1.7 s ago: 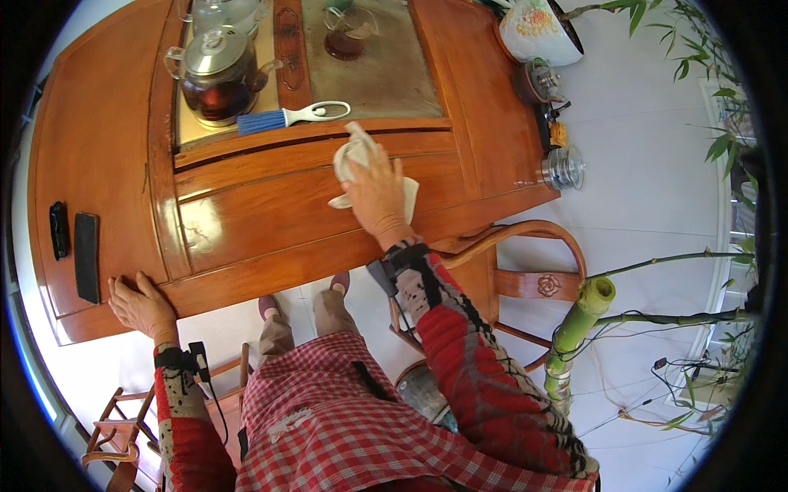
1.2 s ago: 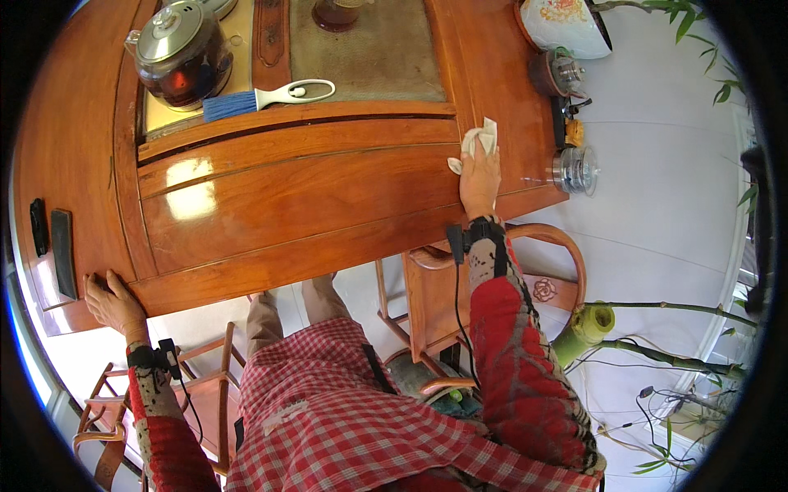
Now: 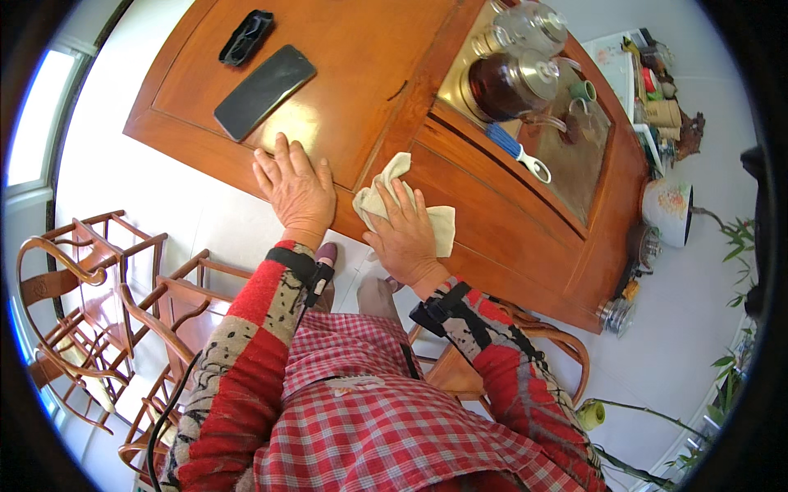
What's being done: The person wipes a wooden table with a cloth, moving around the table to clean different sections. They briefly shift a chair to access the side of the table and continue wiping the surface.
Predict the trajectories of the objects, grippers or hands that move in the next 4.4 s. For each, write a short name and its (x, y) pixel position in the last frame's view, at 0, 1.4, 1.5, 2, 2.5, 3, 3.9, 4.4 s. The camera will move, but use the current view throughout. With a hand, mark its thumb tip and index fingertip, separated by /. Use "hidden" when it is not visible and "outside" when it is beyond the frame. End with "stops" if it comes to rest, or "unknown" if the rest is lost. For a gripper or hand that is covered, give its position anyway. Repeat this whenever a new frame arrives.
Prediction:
cream cleaning cloth: (400, 207) (380, 201) (380, 202) (389, 204) (388, 195) (414, 98) (409, 124) (438, 77)
black smartphone: (265, 92) (265, 92) (265, 92) (269, 92) (293, 74) (316, 49) stops
black glasses case: (246, 38) (246, 38) (246, 38) (246, 38) (246, 38) (246, 38) (258, 35) (283, 16)
left hand: (321, 161)/(292, 142) (320, 178)/(290, 156) (323, 178)/(293, 157) (253, 156)/(227, 98) (281, 134)/(269, 77) (304, 110)/(288, 56) (256, 65)/(244, 26) (270, 53)/(262, 11)
right hand: (366, 237)/(369, 214) (348, 232)/(350, 214) (349, 232)/(352, 214) (357, 231)/(361, 217) (347, 208)/(360, 194) (383, 86)/(411, 73) (372, 121)/(400, 107) (412, 61)/(439, 55)

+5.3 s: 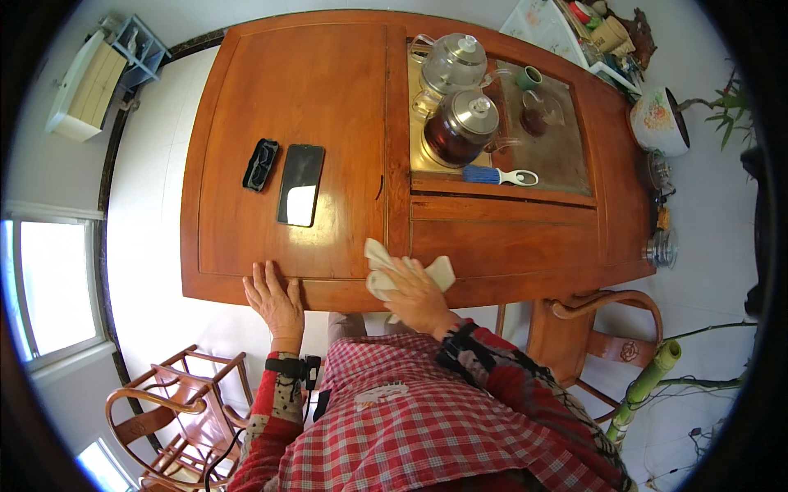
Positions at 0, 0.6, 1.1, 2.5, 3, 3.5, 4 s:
cream cleaning cloth: (401, 273) (514, 260) (496, 270) (536, 237) (463, 228) (444, 234) (421, 247)
wooden round-back armchair: (314, 268) (314, 268) (314, 268) (314, 268) (314, 268) (314, 268) (308, 453)
left hand: (293, 281)/(266, 263) (281, 275)/(261, 257) (269, 267)/(245, 253) (322, 257)/(288, 245) (324, 318)/(289, 306) (339, 422)/(305, 431) (310, 416)/(306, 421)
right hand: (388, 306)/(384, 291) (493, 261)/(505, 248) (478, 279)/(483, 264) (518, 240)/(527, 227) (448, 237)/(453, 215) (427, 248)/(428, 225) (406, 260)/(407, 237)

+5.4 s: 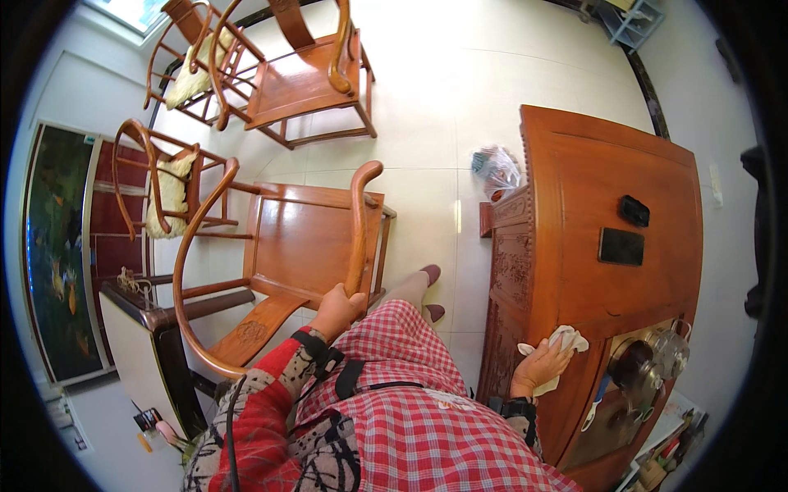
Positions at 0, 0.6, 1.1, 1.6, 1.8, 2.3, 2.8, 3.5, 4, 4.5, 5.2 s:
cream cleaning cloth: (554, 352) (563, 347) (566, 341) (370, 286) (360, 282) (372, 361) (359, 406) (404, 395) (568, 338) (564, 332) (565, 330)
wooden round-back armchair: (308, 246) (299, 252) (280, 268) (285, 263) (286, 265) (310, 301) (347, 302) (357, 304) (371, 307) (364, 297) (349, 307)
left hand: (362, 295)/(350, 298) (365, 294)/(354, 296) (358, 302)/(337, 279) (199, 317)/(199, 320) (198, 319)/(198, 323) (184, 294)/(182, 293) (194, 270)/(194, 262) (246, 303)/(238, 272) (376, 385)/(369, 367) (374, 384)/(367, 360) (357, 411)/(352, 396)
right hand: (545, 342)/(561, 337) (554, 336)/(569, 331) (560, 329)/(573, 323) (355, 263)/(373, 271) (350, 269)/(364, 270) (372, 354)/(374, 357) (347, 389)/(356, 379) (376, 377)/(387, 379) (535, 340)/(558, 324) stops

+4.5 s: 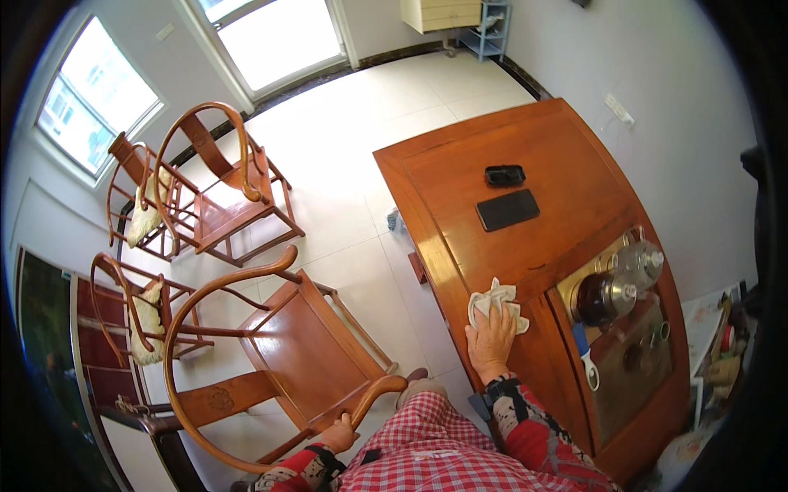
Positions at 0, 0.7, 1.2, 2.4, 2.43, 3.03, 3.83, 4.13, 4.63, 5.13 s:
cream cleaning cloth: (496, 309) (497, 307) (499, 311) (496, 337) (503, 345) (522, 401) (537, 382) stops
wooden round-back armchair: (314, 354) (308, 369) (303, 368) (352, 283) (352, 283) (352, 283) (352, 283) (349, 372) (388, 434) (388, 434)
left hand: (360, 436)/(346, 416) (356, 467)/(346, 455) (333, 426)/(325, 409) (366, 308)/(361, 295) (367, 307)/(362, 295) (356, 309)/(354, 296) (338, 298)/(342, 284) (328, 285)/(338, 269) (438, 343)/(440, 339) (421, 400)/(423, 389)
right hand: (468, 328)/(477, 310) (472, 326)/(482, 306) (473, 334)/(482, 315) (462, 342)/(476, 325) (469, 351)/(486, 335) (488, 399)/(510, 396) (509, 384)/(530, 379) (516, 378)/(534, 374) stops

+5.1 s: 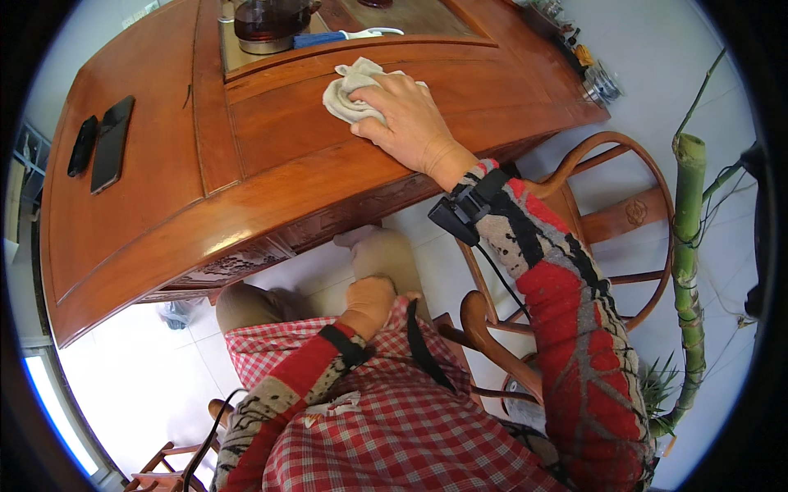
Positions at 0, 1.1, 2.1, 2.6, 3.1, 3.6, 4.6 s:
cream cleaning cloth: (361, 93) (365, 94) (362, 98) (482, 105) (556, 100) (572, 101) (312, 134)
left hand: (395, 292)/(379, 289) (385, 263)/(378, 240) (374, 297)/(374, 283) (238, 187)/(222, 160) (242, 172)/(224, 156) (251, 174)/(226, 161) (253, 185)/(232, 167)
right hand: (357, 129)/(355, 100) (351, 132)/(352, 104) (341, 146)/(342, 117) (468, 130)/(465, 109) (547, 106)/(551, 94) (562, 102)/(567, 97) (321, 186)/(301, 165)

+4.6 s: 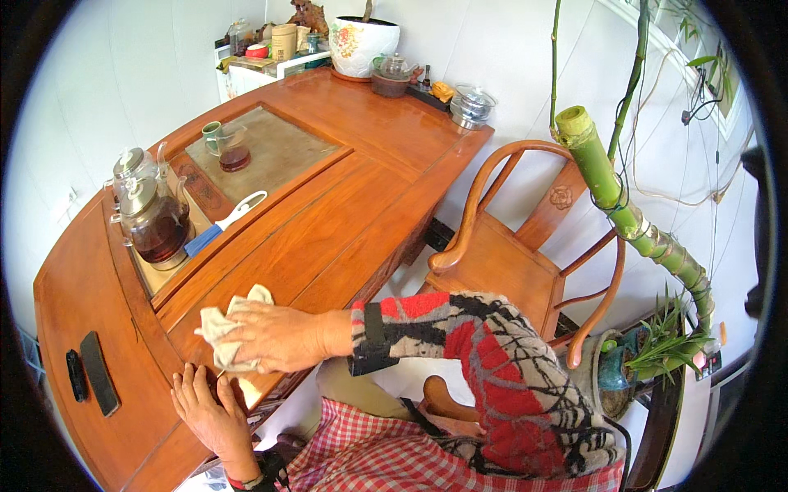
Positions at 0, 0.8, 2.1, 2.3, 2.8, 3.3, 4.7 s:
cream cleaning cloth: (236, 330) (356, 143) (400, 157) (423, 147) (453, 153) (414, 182) (377, 170)
right hand: (262, 365)/(241, 355) (351, 152)/(342, 141) (398, 166)/(389, 154) (417, 151)/(413, 143) (448, 162)/(444, 158) (407, 202)/(405, 188) (366, 182)/(362, 166)

